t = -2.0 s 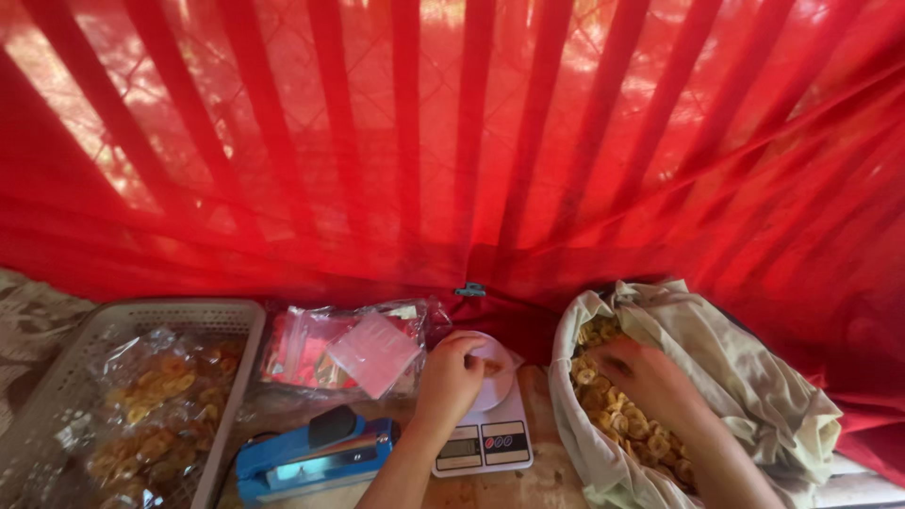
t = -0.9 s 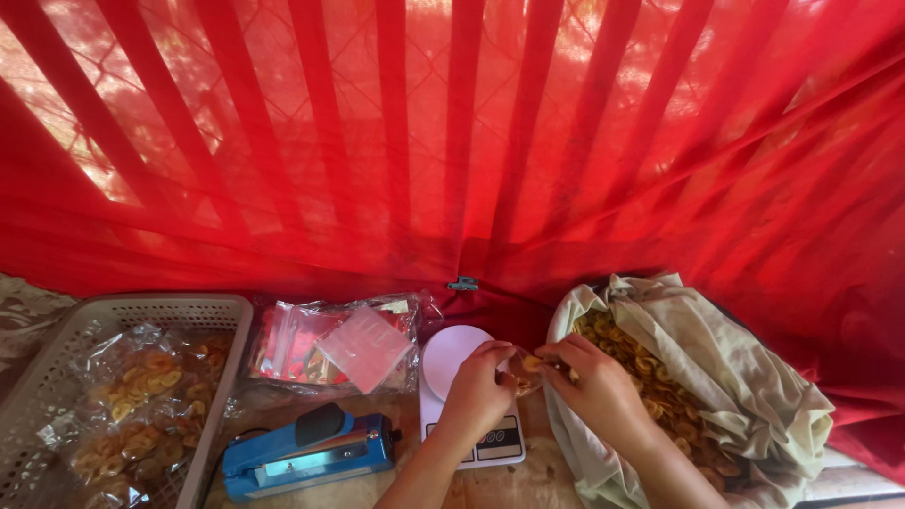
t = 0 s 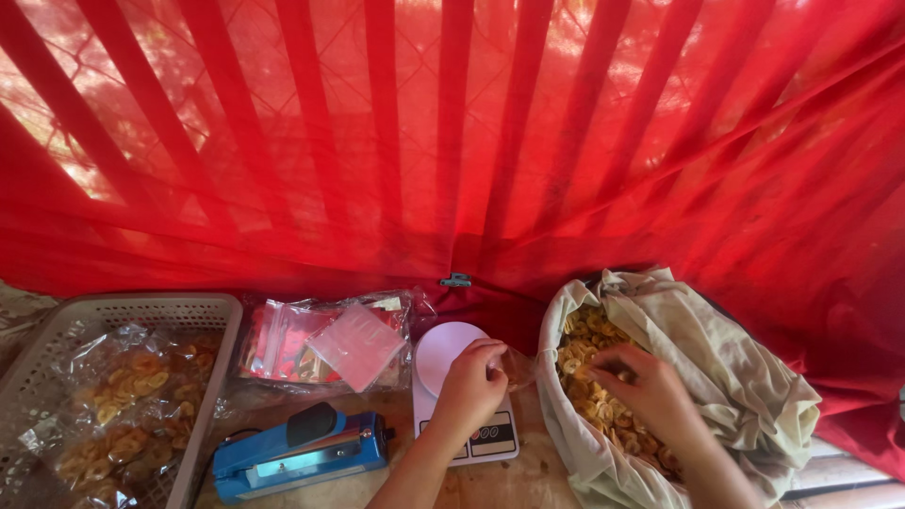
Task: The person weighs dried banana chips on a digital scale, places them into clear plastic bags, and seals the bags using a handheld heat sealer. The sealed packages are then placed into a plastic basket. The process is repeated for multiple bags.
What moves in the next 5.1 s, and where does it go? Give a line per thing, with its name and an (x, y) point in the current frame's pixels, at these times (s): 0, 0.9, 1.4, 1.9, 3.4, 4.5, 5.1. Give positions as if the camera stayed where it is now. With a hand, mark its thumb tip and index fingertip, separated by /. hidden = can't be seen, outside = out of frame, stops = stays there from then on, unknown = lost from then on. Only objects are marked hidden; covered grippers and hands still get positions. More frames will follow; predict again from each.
right hand: (590, 378)/(597, 368) (621, 391)/(623, 381) (621, 395)/(621, 379) (627, 406)/(623, 384) (543, 368)/(542, 356) (533, 368)/(535, 354) (635, 407)/(640, 395)

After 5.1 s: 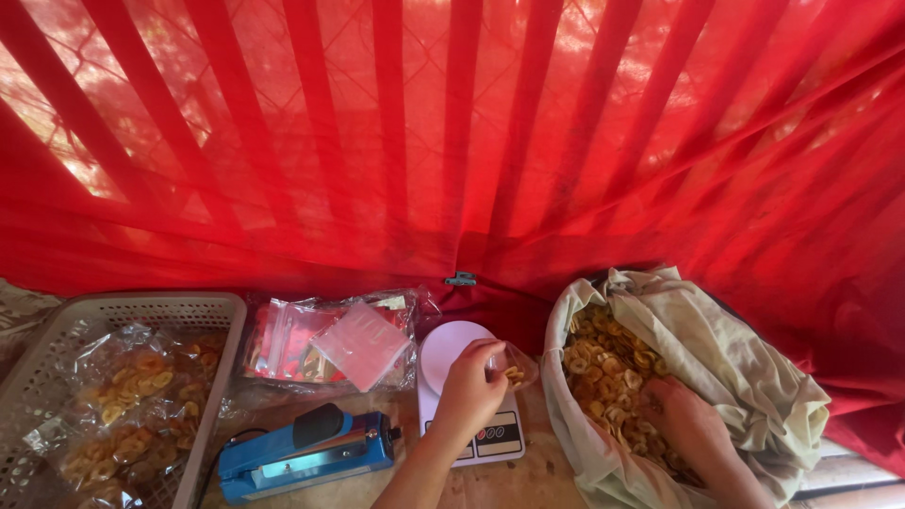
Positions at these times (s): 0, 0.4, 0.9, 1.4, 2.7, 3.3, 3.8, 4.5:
left hand: (499, 374)/(503, 344) (515, 385)/(521, 358) (500, 371)/(505, 342) (512, 379)/(518, 352) (497, 377)/(502, 348) (485, 370)/(491, 341) (487, 370)/(493, 344) (489, 364)/(495, 335)
right hand: (641, 408)/(647, 396) (554, 369)/(554, 355) (626, 404)/(634, 390) (557, 370)/(556, 358) (606, 367)/(611, 360) (604, 383)/(614, 379) (522, 353)/(529, 344) (611, 380)/(619, 369)

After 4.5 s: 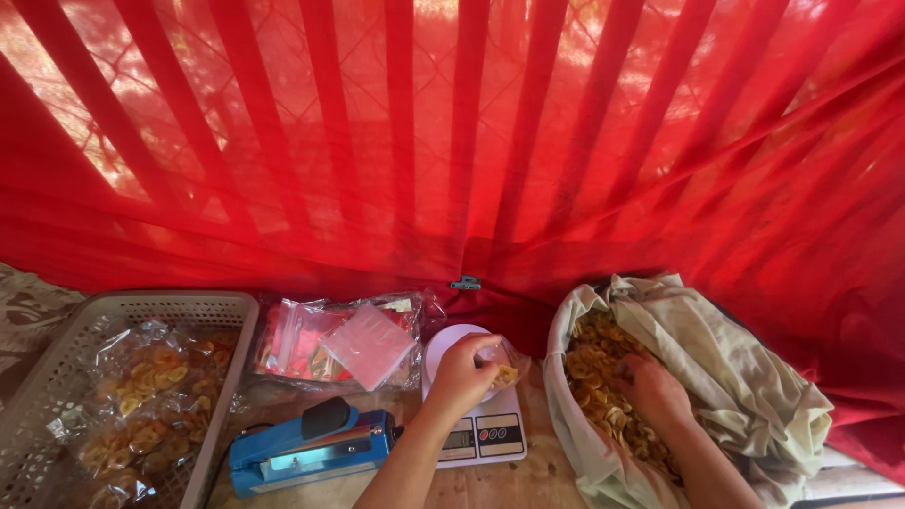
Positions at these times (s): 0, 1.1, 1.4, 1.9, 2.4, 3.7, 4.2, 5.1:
right hand: (615, 383)/(623, 372) (616, 394)/(601, 380) (609, 386)/(600, 375) (549, 353)/(547, 341) (619, 428)/(598, 402) (629, 386)/(628, 373) (632, 420)/(623, 398) (661, 422)/(658, 409)

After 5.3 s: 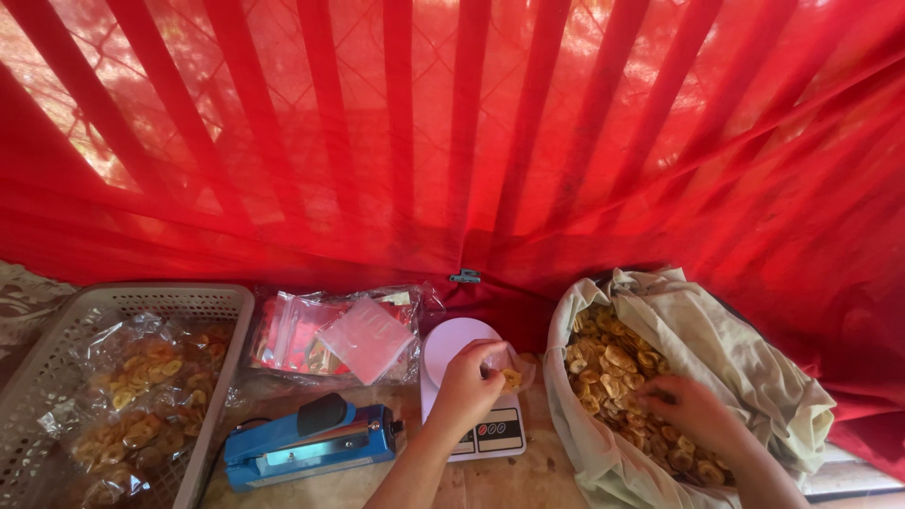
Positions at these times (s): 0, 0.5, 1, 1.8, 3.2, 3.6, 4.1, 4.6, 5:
small clear plastic bag of banana chips: (513, 372) (513, 371) (531, 379) (511, 367) (508, 368) (512, 369) (476, 367) (462, 360) (462, 370)
left hand: (498, 372)/(505, 342) (499, 371)/(507, 342) (519, 380)/(528, 350) (495, 367)/(502, 336) (491, 369)/(497, 339) (496, 371)/(502, 339) (465, 363)/(466, 337) (446, 361)/(453, 339) (460, 395)/(474, 380)
right hand: (638, 400)/(639, 397) (700, 433)/(682, 421) (568, 374)/(565, 354) (677, 441)/(666, 422) (655, 405)/(641, 393) (582, 366)/(575, 348) (504, 362)/(491, 353) (498, 366)/(483, 350) (511, 390)/(491, 386)

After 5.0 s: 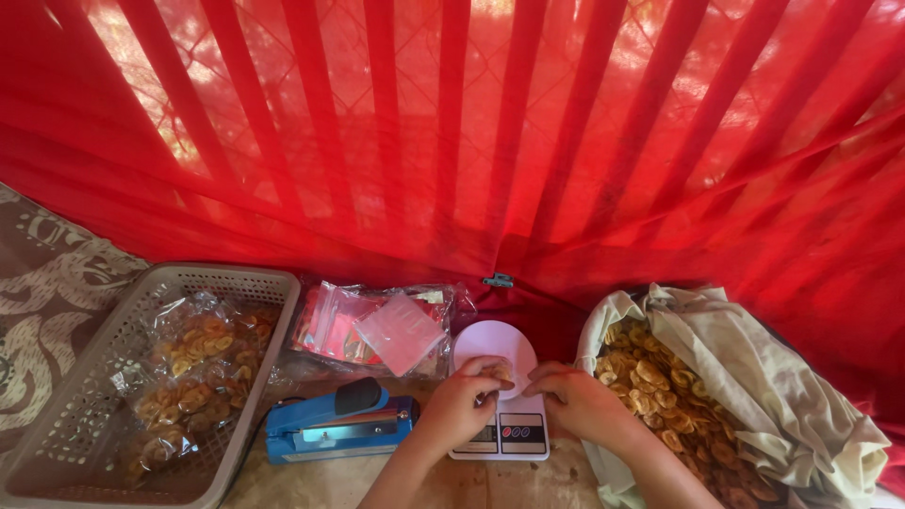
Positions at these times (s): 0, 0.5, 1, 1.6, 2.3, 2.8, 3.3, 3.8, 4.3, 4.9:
small clear plastic bag of banana chips: (499, 373) (494, 379) (489, 373) (489, 350) stops
left hand: (496, 398)/(511, 385) (477, 400)/(492, 383) (482, 449)/(494, 403) (485, 401)/(493, 365) (483, 400)/(492, 363) (479, 401)/(497, 368) (474, 388)/(490, 365) stops
right hand: (548, 399)/(527, 393) (557, 423)/(537, 407) (512, 418)/(501, 395) (511, 383)/(511, 375) (499, 381)/(505, 365) (607, 384)/(610, 369) (624, 382)/(624, 354) (500, 385)/(494, 363) (534, 386)/(538, 375) (668, 385)/(673, 374)

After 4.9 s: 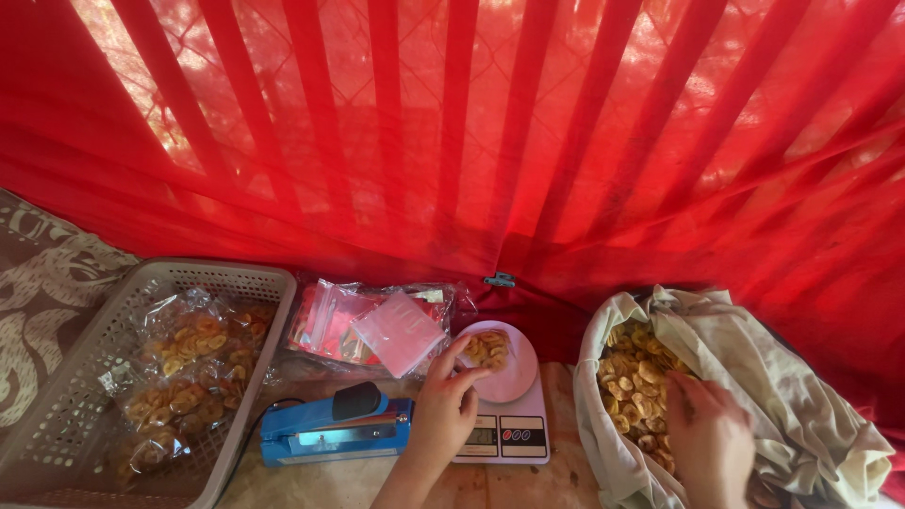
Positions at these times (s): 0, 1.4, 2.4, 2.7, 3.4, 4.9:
small clear plastic bag of banana chips: (488, 351) (486, 346) (481, 348) (483, 346) (516, 375) (539, 335)
left hand: (470, 392)/(487, 370) (465, 389)/(480, 367) (460, 387)/(471, 367) (475, 401)/(492, 383) (481, 374)/(485, 355) (497, 350)/(508, 353)
right hand: (668, 386)/(672, 375) (634, 376)/(635, 369) (651, 356)/(659, 316) (566, 408)/(556, 376) (544, 373)/(552, 366) (588, 326)/(578, 318)

